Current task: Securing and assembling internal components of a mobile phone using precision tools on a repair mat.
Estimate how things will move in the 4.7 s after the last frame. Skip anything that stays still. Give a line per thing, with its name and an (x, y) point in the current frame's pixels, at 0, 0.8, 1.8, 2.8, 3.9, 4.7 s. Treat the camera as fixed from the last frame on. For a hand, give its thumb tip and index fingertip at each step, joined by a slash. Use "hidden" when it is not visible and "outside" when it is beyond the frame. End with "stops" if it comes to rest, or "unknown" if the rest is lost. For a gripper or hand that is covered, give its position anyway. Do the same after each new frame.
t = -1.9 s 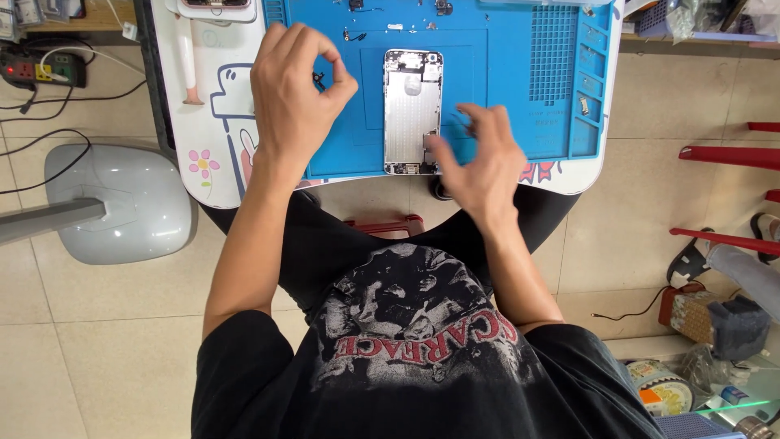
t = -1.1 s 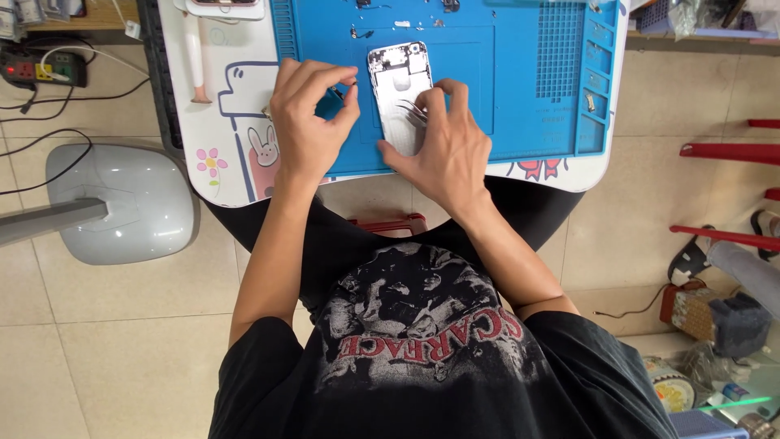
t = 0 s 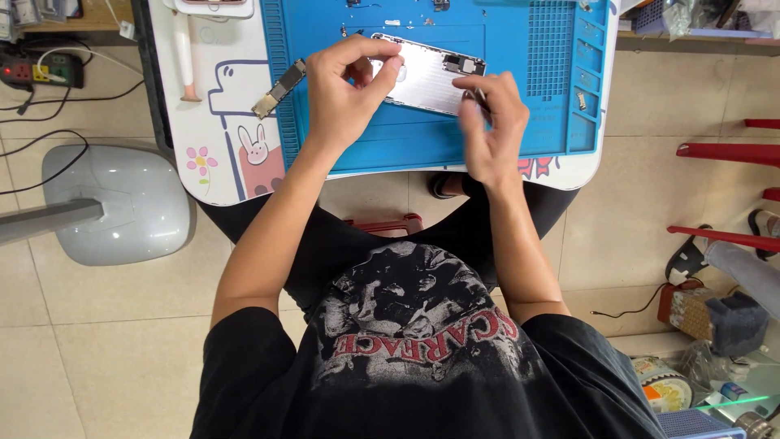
curved metal tweezers: (481, 102) (451, 106) (462, 100) (465, 102) (455, 55) (462, 63)
dark phone logic board: (285, 83) (285, 83) hidden (291, 25) (287, 63) (287, 63)
small thin metal bracket: hidden hidden hidden hidden (419, 42) (420, 22)
left hand: (398, 60)/(402, 57) (295, 80)/(276, 54) (292, 40)/(290, 22) (307, 57)/(302, 44) (412, 42)/(413, 45) (406, 17)/(407, 21)
right hand: (460, 98)/(452, 85) (430, 86)/(430, 92) (442, 77)/(440, 84) (446, 77)/(443, 83) (422, 45)/(427, 39) (439, 27)/(430, 17)

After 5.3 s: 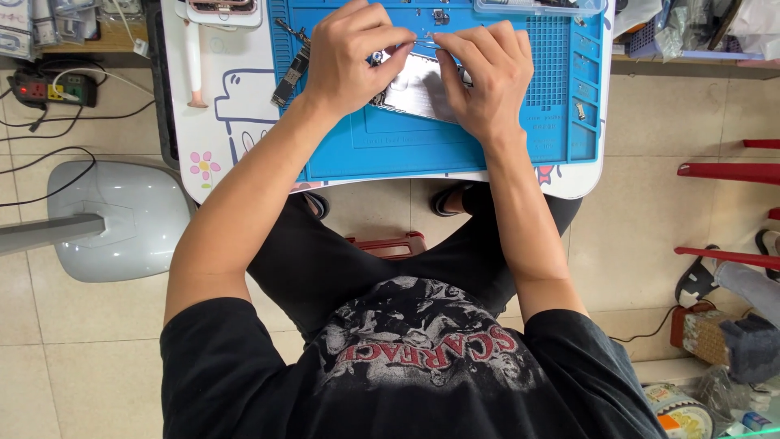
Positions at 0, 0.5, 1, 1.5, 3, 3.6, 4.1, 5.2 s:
silver phone rear housing: (423, 88) (423, 88) (423, 88) (423, 88) (431, 85) (431, 86) (438, 86) (439, 75)
curved metal tweezers: (466, 78) (475, 75) (447, 56) (471, 88) hidden hidden (461, 110) (480, 76)
small thin metal bracket: (424, 38) (430, 39) (423, 42) (424, 51) (419, 113) (417, 112) hidden hidden
left hand: (414, 35)/(412, 35) (415, 41)/(416, 43) (423, 48)/(417, 38) (418, 49)/(412, 35) (391, 108)/(415, 44) (395, 111)/(416, 51) (393, 105)/(412, 51) (411, 80)/(421, 47)
right hand: (442, 43)/(435, 37) (446, 46)/(437, 43) (437, 55)/(425, 55) (443, 53)/(437, 49) (439, 110)/(436, 110) (439, 111)/(436, 112) (459, 109)/(457, 103) (473, 69)/(475, 57)

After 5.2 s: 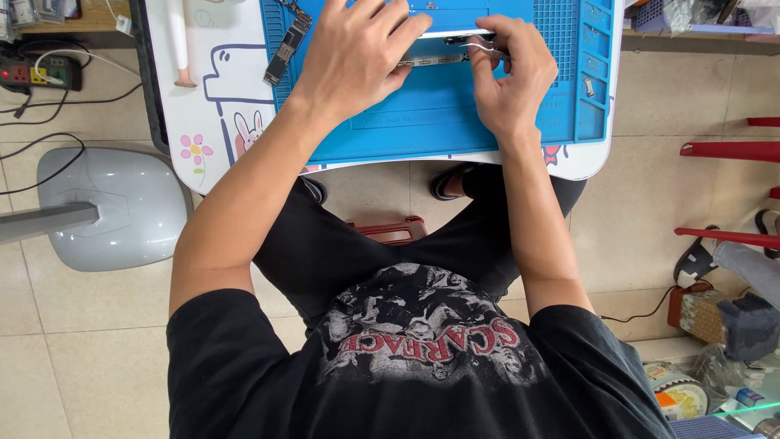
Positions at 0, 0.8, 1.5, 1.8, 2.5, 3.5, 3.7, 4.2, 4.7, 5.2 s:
silver phone rear housing: (441, 48) (427, 50) (414, 47) (426, 55) (428, 51) (428, 50) (428, 49) (424, 32) (436, 31) (430, 36)
curved metal tweezers: (485, 48) (531, 26) outside outside outside outside outside outside (497, 3) (487, 3)
left hand: (410, 53)/(422, 16) (398, 62)/(414, 29) (382, 43)/(399, 39) (395, 42)/(410, 35) (397, 38)/(409, 37) (395, 38)/(405, 38) (400, 39)/(409, 33) (410, 32)/(420, 14) (423, 28)/(425, 26) (422, 27)/(422, 27)
right hand: (477, 40)/(479, 27) (535, 38)/(532, 27) outside outside outside outside outside outside (464, 10)/(462, 13) (458, 7)/(456, 11)

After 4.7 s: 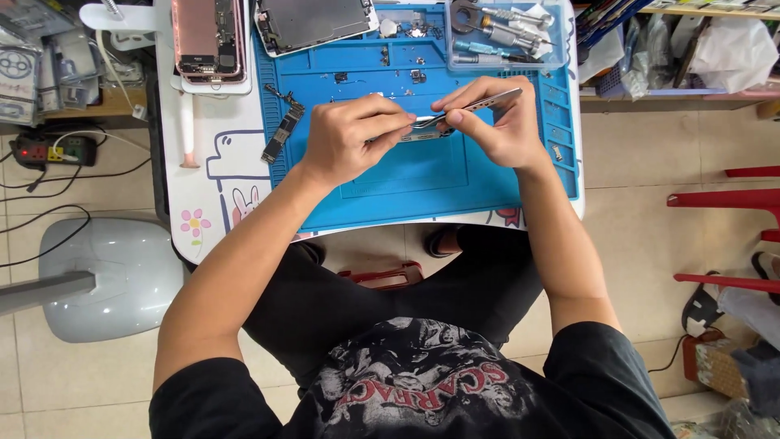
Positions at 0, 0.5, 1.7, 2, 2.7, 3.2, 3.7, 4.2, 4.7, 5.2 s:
silver phone rear housing: (423, 128) (417, 133) (412, 137) (410, 137) (409, 138) (410, 134) (409, 138) (411, 132) stops
curved metal tweezers: (473, 106) (465, 106) (452, 158) (454, 159) (453, 156) (485, 142) (446, 147) (437, 150) stops
left hand: (411, 126)/(413, 124) (410, 125)/(410, 125) (410, 125)/(407, 121) (409, 126)/(408, 122) (409, 127)/(407, 122) (401, 126)/(399, 123) (395, 136)/(393, 127) (394, 137)/(376, 130) (389, 131)/(378, 128) (389, 130)/(375, 128)
right hand: (446, 113)/(444, 114) (440, 110)/(439, 111) (426, 143)/(429, 142) (428, 143)/(430, 143) (426, 144)/(429, 143) (456, 138)/(451, 135) (424, 144)/(419, 152) (417, 147)/(416, 149) stops

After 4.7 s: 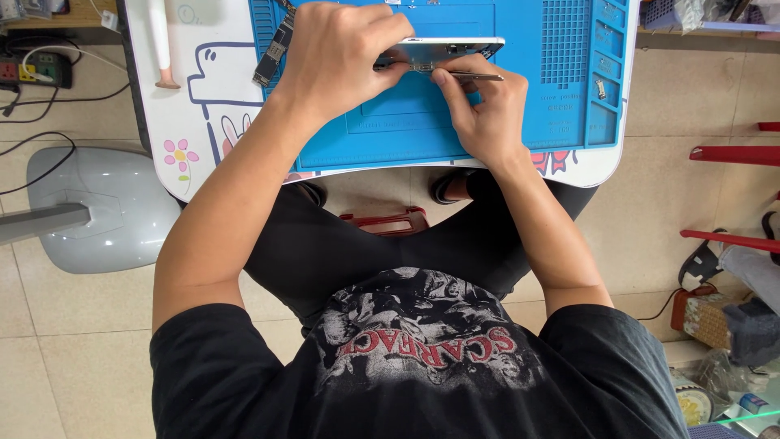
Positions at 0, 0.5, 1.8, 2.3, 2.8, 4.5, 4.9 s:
curved metal tweezers: (464, 76) (462, 75) (462, 74) (462, 75) (462, 76) (554, 73) (554, 73)

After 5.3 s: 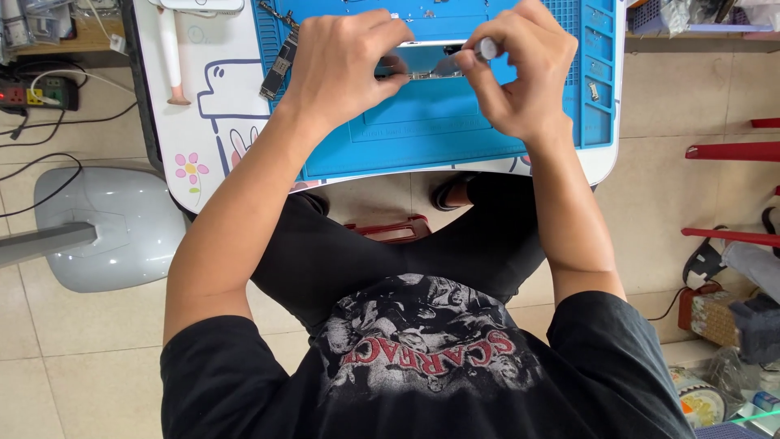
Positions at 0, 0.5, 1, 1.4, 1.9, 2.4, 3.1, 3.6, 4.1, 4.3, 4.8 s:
silver phone rear housing: (427, 59) (419, 58) (415, 59) (415, 59) (414, 58) (413, 58) (410, 61) stops
silver precision screwdriver: (467, 59) (446, 49) (445, 52) (444, 52) (443, 51) (440, 52) (432, 48) (420, 37) stops
left hand: (408, 59)/(405, 46) (407, 59)/(402, 49) (404, 58)/(397, 53) (407, 59)/(397, 52) (411, 62)/(398, 54) (407, 63)/(401, 49) (411, 66)/(394, 58) stops
right hand: (464, 45)/(471, 58) (435, 46)/(445, 51) (431, 50)/(444, 52) (430, 51)/(444, 52) (429, 53)/(443, 52) (431, 53)/(442, 51) (420, 40)/(402, 31) (414, 34)/(408, 25) unknown

